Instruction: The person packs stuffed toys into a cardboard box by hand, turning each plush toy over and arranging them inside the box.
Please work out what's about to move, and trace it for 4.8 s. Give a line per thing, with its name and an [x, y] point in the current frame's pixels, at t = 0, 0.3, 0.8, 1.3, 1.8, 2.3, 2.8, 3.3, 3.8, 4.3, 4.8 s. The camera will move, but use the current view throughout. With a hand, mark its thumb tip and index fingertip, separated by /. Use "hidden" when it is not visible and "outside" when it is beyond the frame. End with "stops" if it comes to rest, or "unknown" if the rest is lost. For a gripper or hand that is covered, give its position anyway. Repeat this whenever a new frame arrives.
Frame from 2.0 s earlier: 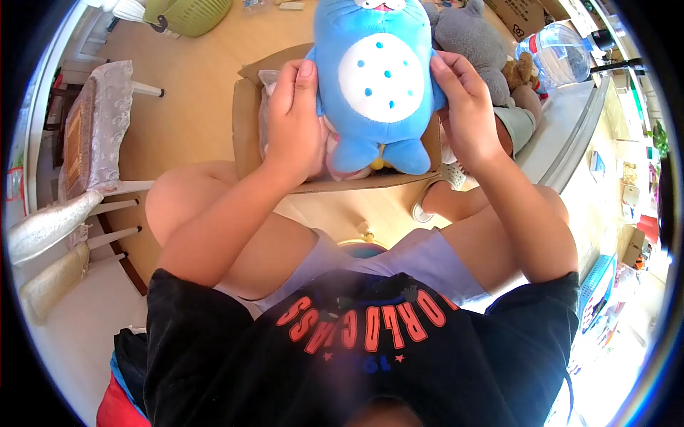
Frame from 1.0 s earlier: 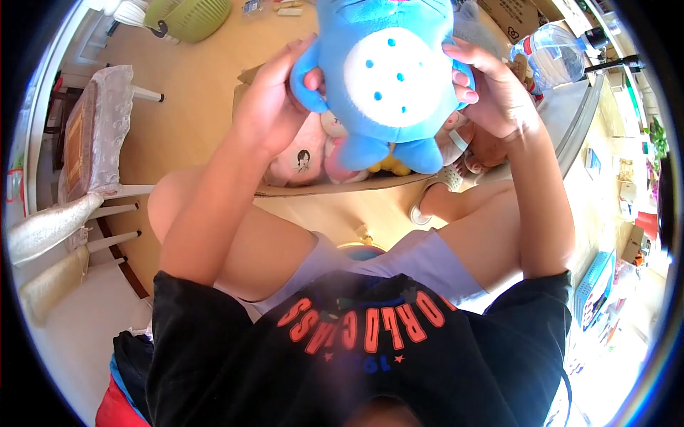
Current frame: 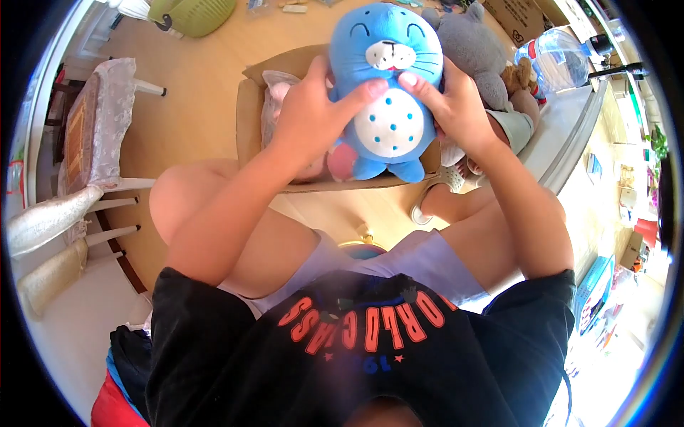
blue seal plush: [386, 92] [381, 87] [381, 97] [373, 132] [362, 118] [364, 116] [379, 70] [391, 108] [384, 137] [379, 118] [396, 96]
left hand: [378, 84]/[347, 78] [352, 61]/[335, 61] [377, 90]/[330, 33] [360, 66]/[351, 59] [333, 52]/[342, 36] [334, 53]/[346, 26] [380, 80]/[344, 58] [401, 81]/[365, 50] [401, 107]/[381, 59] [317, 17]/[353, 21] [400, 98]/[410, 21]
right hand: [403, 77]/[416, 75] [431, 57]/[408, 72] [405, 86]/[406, 65] [394, 93]/[391, 117] [366, 151]/[385, 88] [374, 154]/[396, 105] [391, 111]/[415, 81] [452, 82]/[476, 30] [407, 140]/[391, 65] [456, 70]/[394, 68] [417, 40]/[388, 50]

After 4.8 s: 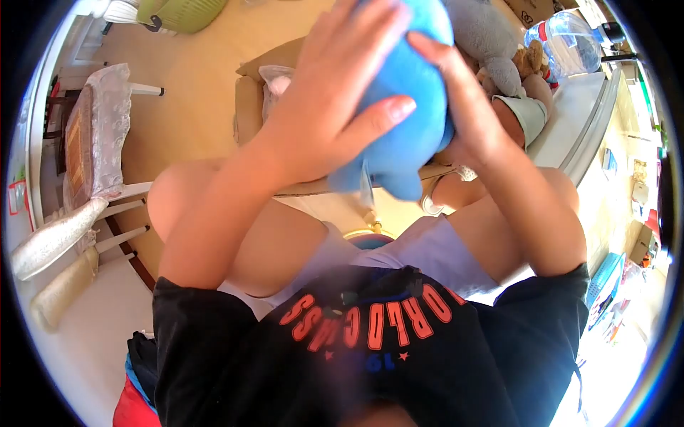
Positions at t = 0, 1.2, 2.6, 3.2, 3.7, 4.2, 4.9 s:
gray Totoro plush: [481, 32] [481, 32] [481, 32] [475, 30] outside outside [267, 23]
left hand: [408, 105]/[419, 11] [353, 67]/[379, 74] [379, 159]/[387, 141] [408, 163]/[421, 148] outside outside/[362, 14] [357, 44]/[362, 48]
right hand: [428, 33]/[392, 41] [394, 65]/[395, 32] [397, 59]/[399, 63] [492, 61]/[505, 63] [429, 47]/[429, 7] [397, 68]/[388, 17] outside

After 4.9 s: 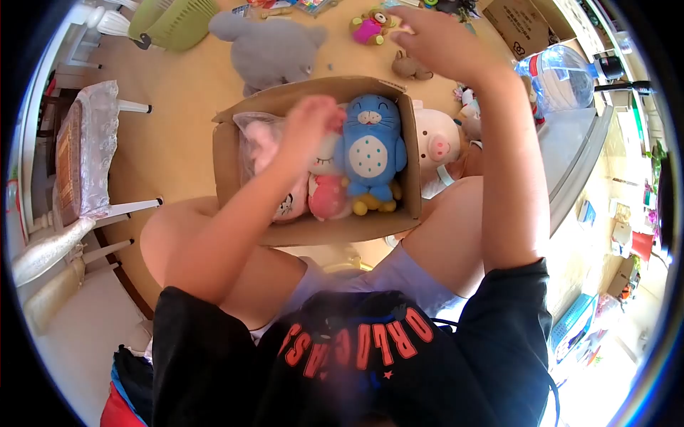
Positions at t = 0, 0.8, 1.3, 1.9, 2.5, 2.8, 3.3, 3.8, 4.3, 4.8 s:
teddy bear with magenta belly and red bow: [373, 28] [373, 28] [367, 30] [394, 81] [440, 19] [454, 105] [304, 148] [333, 218] [345, 200] [327, 171]
gray-brown donkey plush with dark hooves: [411, 66] [411, 66] [411, 66] [411, 66] [458, 76] [450, 201] stops
left hand: [324, 103]/[332, 104] [369, 197]/[372, 174] [366, 182]/[366, 169] [366, 177]/[363, 169] [389, 203]/[397, 182] [358, 191]/[361, 152] [248, 150]/[317, 148] [340, 186]/[366, 171] [341, 175]/[355, 163] [295, 174]/[315, 161]
right hand: [396, 36]/[392, 19] [416, 62]/[407, 49] [367, 39]/[364, 13] [412, 86]/[404, 70] [449, 32]/[456, 29] [467, 104]/[475, 106] [302, 315]/[282, 214] [312, 290]/[283, 206] [335, 226]/[320, 170] [324, 224]/[292, 165]

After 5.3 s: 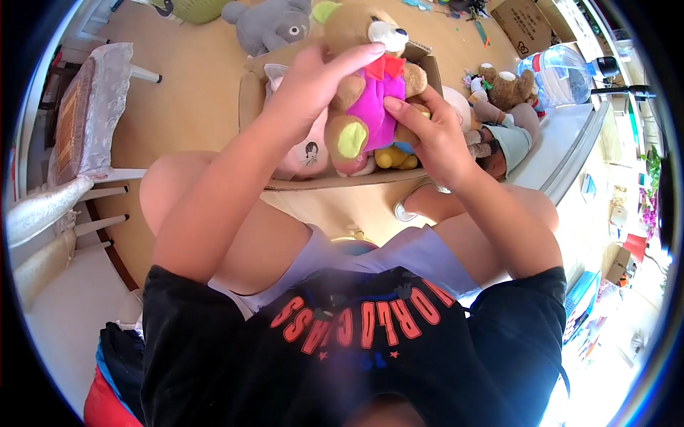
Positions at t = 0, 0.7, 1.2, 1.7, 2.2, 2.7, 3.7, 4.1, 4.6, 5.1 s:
teddy bear with magenta belly and red bow: [371, 88] [407, 79] [407, 88] [429, 79] [463, 78] [458, 93] [420, 117] [405, 144] [401, 144] [399, 149]
left hand: [365, 49]/[371, 52] [364, 57]/[382, 67] [386, 71]/[385, 81] [403, 69]/[404, 54] [437, 149]/[413, 54] [430, 212]/[472, 208] [410, 150]/[428, 86] [388, 169]/[403, 132] [382, 133]/[374, 127] [369, 138]/[372, 125]
right hand: [389, 104]/[387, 82] [447, 70]/[417, 70] [421, 77]/[410, 79] [450, 67]/[462, 52] [477, 70]/[413, 59] [457, 72]/[404, 71] [451, 81]/[436, 73] [455, 66]/[443, 66] [445, 78]/[440, 80] [461, 71]/[455, 71]

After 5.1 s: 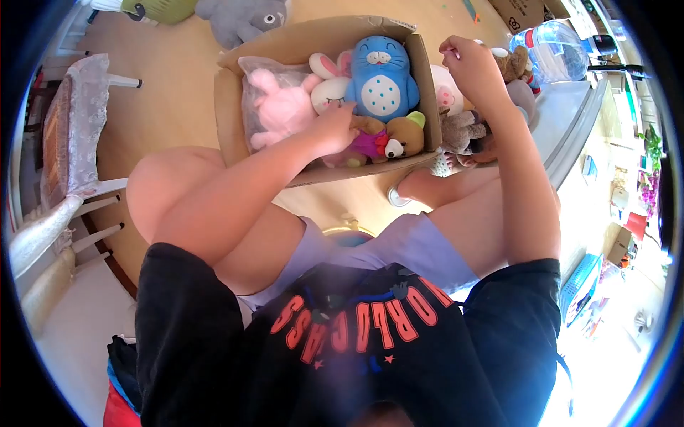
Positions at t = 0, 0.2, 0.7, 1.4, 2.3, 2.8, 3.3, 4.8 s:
gray-brown donkey plush with dark hooves: [460, 131] [460, 131] [459, 114] hidden [446, 102] [451, 164] [413, 174] [392, 109]
left hand: [354, 126]/[356, 111] [356, 142]/[356, 129] [345, 130]/[336, 108] [422, 118]/[383, 15] [406, 98]/[367, 25] [405, 116]/[385, 72] [403, 100]/[404, 61] [387, 72]/[380, 68]
right hand: [450, 49]/[443, 49] [445, 73]/[439, 68] [450, 79]/[447, 75] [480, 40]/[451, 6] [420, 63]/[408, 39] [432, 43]/[415, 35] [433, 43]/[402, 47] [470, 29]/[450, 18]

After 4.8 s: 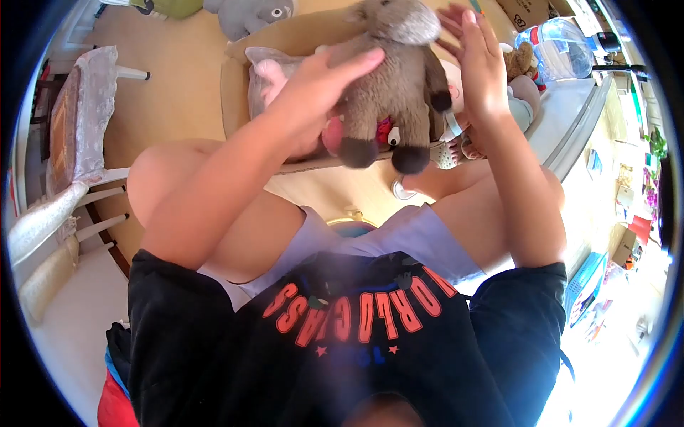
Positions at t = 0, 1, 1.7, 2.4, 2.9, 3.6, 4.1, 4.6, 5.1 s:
gray-brown donkey plush with dark hooves: [389, 81] [339, 69] [330, 73] [330, 73] [330, 73] [330, 73] [330, 73] [330, 73] hidden
large plush in mint shirt and brown shorts: [515, 115] [515, 115] [515, 115] [493, 34] [457, 27] [465, 69] stops
small white horse plush with green and red trim: [475, 58] [475, 58] [475, 58] [475, 58] [475, 58] [475, 58] [474, 61] [509, 12] [315, 39]
left hand: [386, 52]/[382, 53] [319, 62]/[282, 50] [333, 131]/[340, 99] [383, 102]/[394, 87] [370, 10]/[374, 10] [401, 106]/[412, 85] [398, 105]/[401, 95] [407, 118]/[413, 105] outside
right hand: [469, 16]/[450, 8] [405, 32]/[400, 66] [466, 50]/[470, 58] [534, 37]/[526, 42] [487, 20]/[486, 8] [484, 52]/[480, 57] [467, 74]/[475, 76] [506, 19]/[510, 25] [349, 67]/[349, 65]

